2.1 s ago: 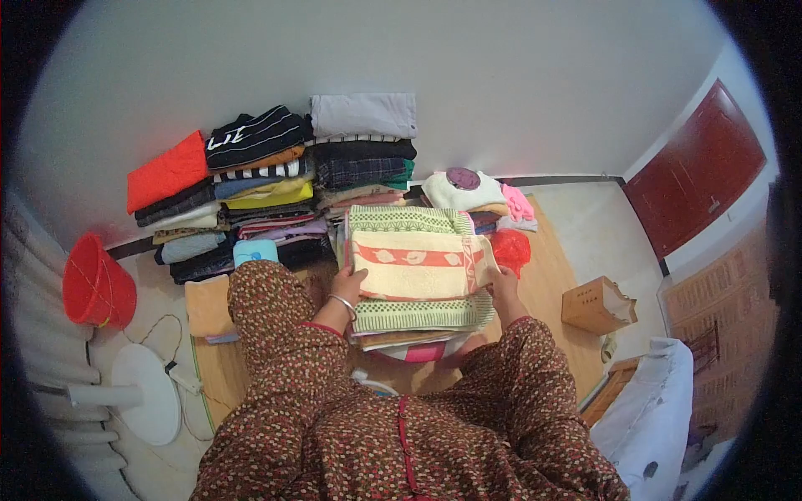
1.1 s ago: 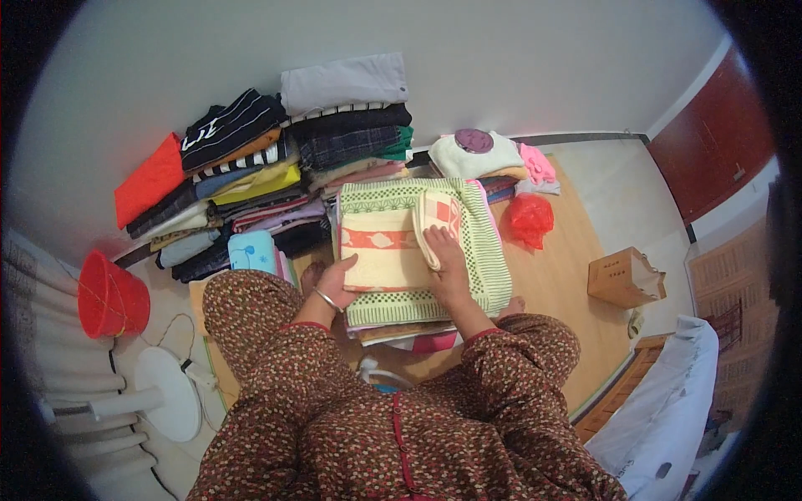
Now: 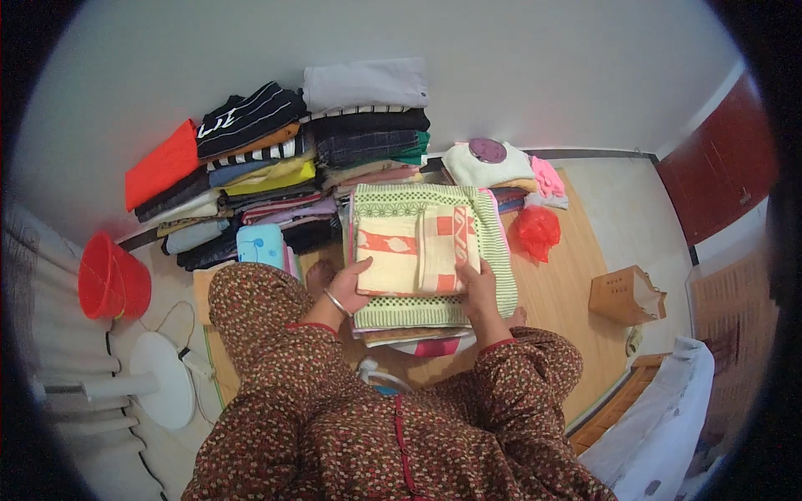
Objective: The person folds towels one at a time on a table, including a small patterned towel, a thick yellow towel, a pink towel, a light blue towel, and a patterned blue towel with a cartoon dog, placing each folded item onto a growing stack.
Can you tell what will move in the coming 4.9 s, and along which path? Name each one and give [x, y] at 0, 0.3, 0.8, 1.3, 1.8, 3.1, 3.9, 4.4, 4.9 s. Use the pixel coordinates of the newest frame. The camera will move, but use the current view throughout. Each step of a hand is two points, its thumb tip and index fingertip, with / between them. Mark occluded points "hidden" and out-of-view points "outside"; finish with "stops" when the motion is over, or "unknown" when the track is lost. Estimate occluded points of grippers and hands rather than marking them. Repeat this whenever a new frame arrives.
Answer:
cream towel with orange pattern: [416, 252] [392, 245] [404, 247] [400, 251] [411, 285] [235, 255] [247, 244] stops
left hand: [369, 258]/[383, 254] [371, 258]/[391, 256] [375, 256]/[398, 252] [381, 272]/[391, 269] [400, 279]/[404, 270] [240, 252]/[240, 250] [285, 269]/[271, 241] [285, 263]/[273, 236] [217, 270]/[207, 257]
right hand: [461, 262]/[464, 252] [395, 284]/[389, 254] [435, 264]/[443, 230] [399, 283]/[388, 261] [418, 264]/[430, 237] [421, 298]/[421, 277] [418, 296]/[417, 275] stops

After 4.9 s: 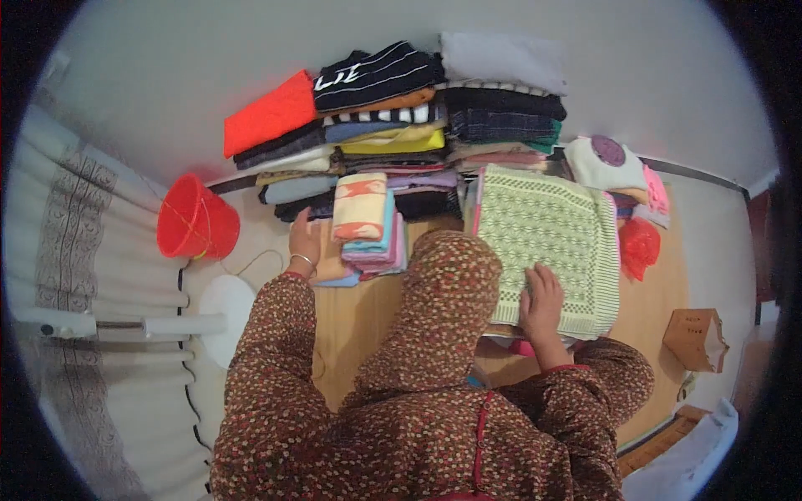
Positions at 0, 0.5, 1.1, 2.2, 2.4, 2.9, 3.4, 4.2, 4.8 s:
thick yellow-orange towel: [327, 253] [327, 253] [286, 252] [608, 263] [611, 252] [612, 243] [642, 244] [632, 197] [646, 218]
pink towel: hidden hidden [310, 264] [608, 312] [613, 292] stops
light blue towels: [338, 281] [338, 281] [328, 273] [645, 330] [666, 330] stops
left hand: [319, 228]/[308, 214] [330, 263]/[343, 266] [279, 277]/[293, 269] [532, 256]/[530, 237] [539, 245]/[528, 206] [547, 192]/[560, 210] [519, 206]/[526, 202] [509, 139]/[538, 145] [516, 147]/[546, 152]
right hand: [526, 294]/[529, 272] [533, 300]/[535, 275] [528, 299]/[532, 275] [602, 277]/[600, 269] [608, 263]/[607, 255] [550, 301]/[553, 266] [590, 277]/[596, 250] [581, 264]/[600, 236] [637, 254]/[631, 244]

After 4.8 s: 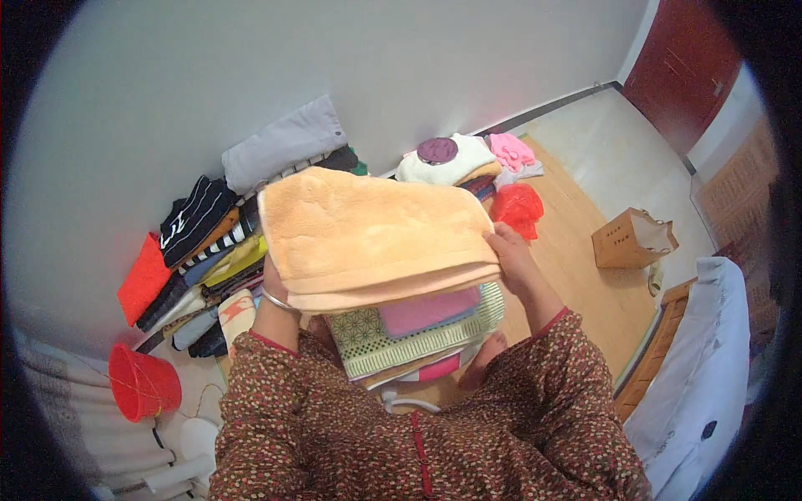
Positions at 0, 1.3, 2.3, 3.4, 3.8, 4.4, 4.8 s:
thick yellow-orange towel: [380, 238] [423, 250] [380, 139] [406, 271] [407, 290] [415, 278] [407, 275]
left hand: [284, 233]/[315, 219] [401, 280]/[374, 225] [213, 86]/[230, 52] [272, 352]/[282, 338] [306, 313]/[313, 307] [349, 286]/[354, 293] [347, 282]/[341, 288]
right hand: [481, 237]/[473, 231] [419, 262]/[413, 248] [593, 74]/[581, 63] [594, 293]/[587, 285] [532, 280]/[526, 276] [487, 261]/[482, 260] [486, 247]/[484, 249]

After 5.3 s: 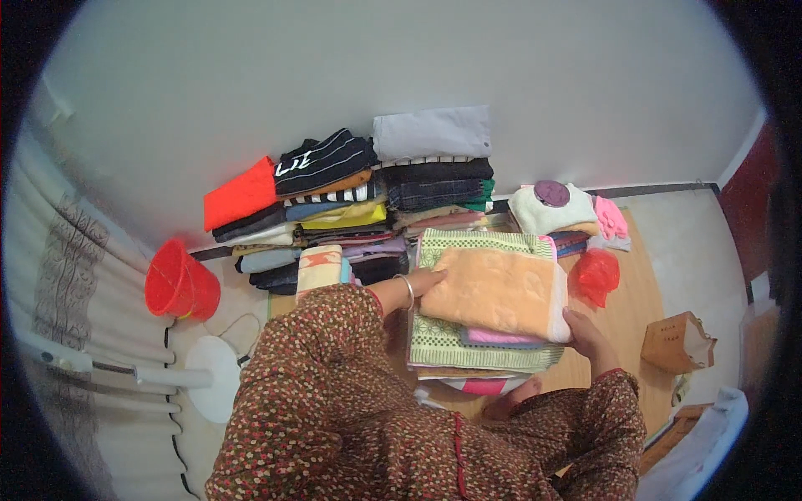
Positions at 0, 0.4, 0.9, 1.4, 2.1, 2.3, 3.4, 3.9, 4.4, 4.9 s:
thick yellow-orange towel: [496, 293] [500, 290] [504, 297] [506, 284] [513, 287] [519, 284] [509, 289] [509, 290] [495, 282] [505, 285]
left hand: [449, 272]/[445, 281] [455, 265]/[460, 277] [447, 268]/[457, 271] [444, 249]/[460, 257] [453, 263]/[456, 258] [458, 258]/[462, 253] [455, 266]/[442, 246] [535, 289]/[550, 289] [500, 274]/[533, 280] [497, 268]/[523, 274]
right hand: [566, 308]/[555, 312] [569, 302]/[561, 301] [576, 306]/[571, 298] [581, 294]/[576, 286] [582, 305]/[579, 292] [592, 301]/[589, 288] [571, 309]/[568, 300] [561, 305]/[560, 290] [528, 303]/[538, 279] [504, 322]/[517, 289]

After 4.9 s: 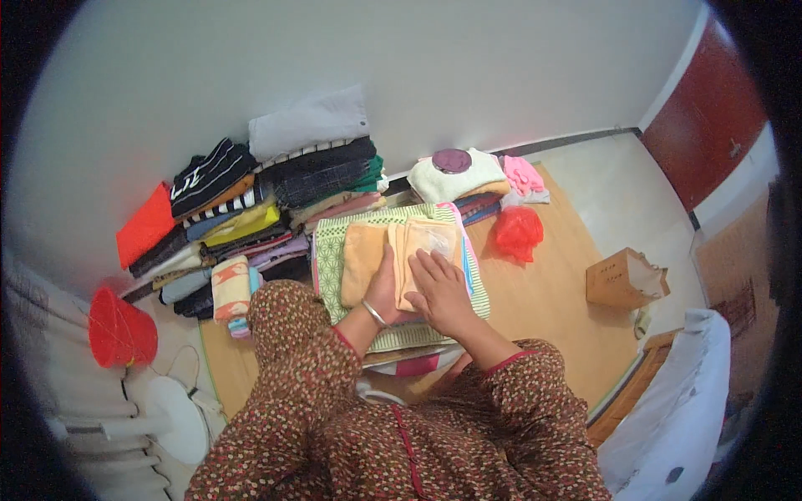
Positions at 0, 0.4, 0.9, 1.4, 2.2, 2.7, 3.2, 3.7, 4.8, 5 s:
thick yellow-orange towel: [401, 261] [400, 264] [396, 268] [410, 260] [368, 267] [386, 213] [407, 236] [407, 231] [410, 253] [439, 241]
left hand: [387, 244]/[420, 245] [447, 275]/[447, 251] [426, 276]/[423, 249] [451, 281]/[433, 238] [354, 252]/[374, 253] [345, 197]/[374, 203] [391, 224]/[405, 218] [391, 218]/[401, 214] [411, 239]/[403, 206] [433, 272]/[433, 236]
right hand: [410, 298]/[415, 261] [419, 315]/[419, 286] [436, 284]/[443, 269] [450, 276]/[454, 259] [381, 263]/[379, 245] [438, 198]/[394, 194] [457, 215]/[414, 212] [443, 217]/[427, 203] [424, 242]/[430, 216] [455, 225]/[455, 208]

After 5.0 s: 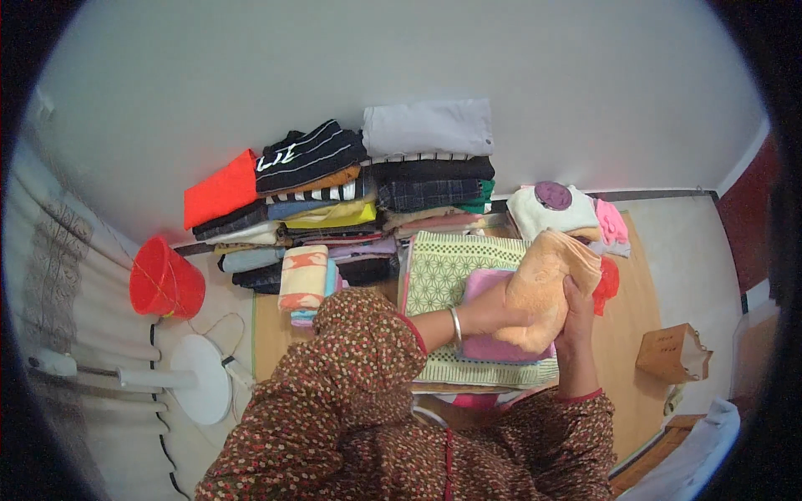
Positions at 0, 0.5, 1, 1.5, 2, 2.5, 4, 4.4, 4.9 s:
thick yellow-orange towel: [546, 291] [519, 265] [527, 263] [272, 235] [309, 266] [312, 261] [322, 264] stops
pink towel: [491, 313] [491, 313] [491, 313] [491, 313] [491, 313] [491, 313] [540, 324] [546, 320] [537, 321]
left hand: [535, 322]/[540, 283] [522, 260]/[514, 235] [530, 274]/[526, 248] [256, 233]/[266, 227] [296, 261]/[301, 261] [331, 295]/[317, 261] [487, 310]/[494, 283] [518, 321]/[511, 308] [519, 324]/[516, 312]
right hand: [567, 279]/[567, 258] [516, 301]/[533, 270] [534, 294]/[540, 270] [508, 298]/[514, 281] [511, 300]/[513, 286] [509, 299]/[508, 289] [550, 332]/[556, 323] [515, 329]/[523, 312] [527, 339]/[541, 317]

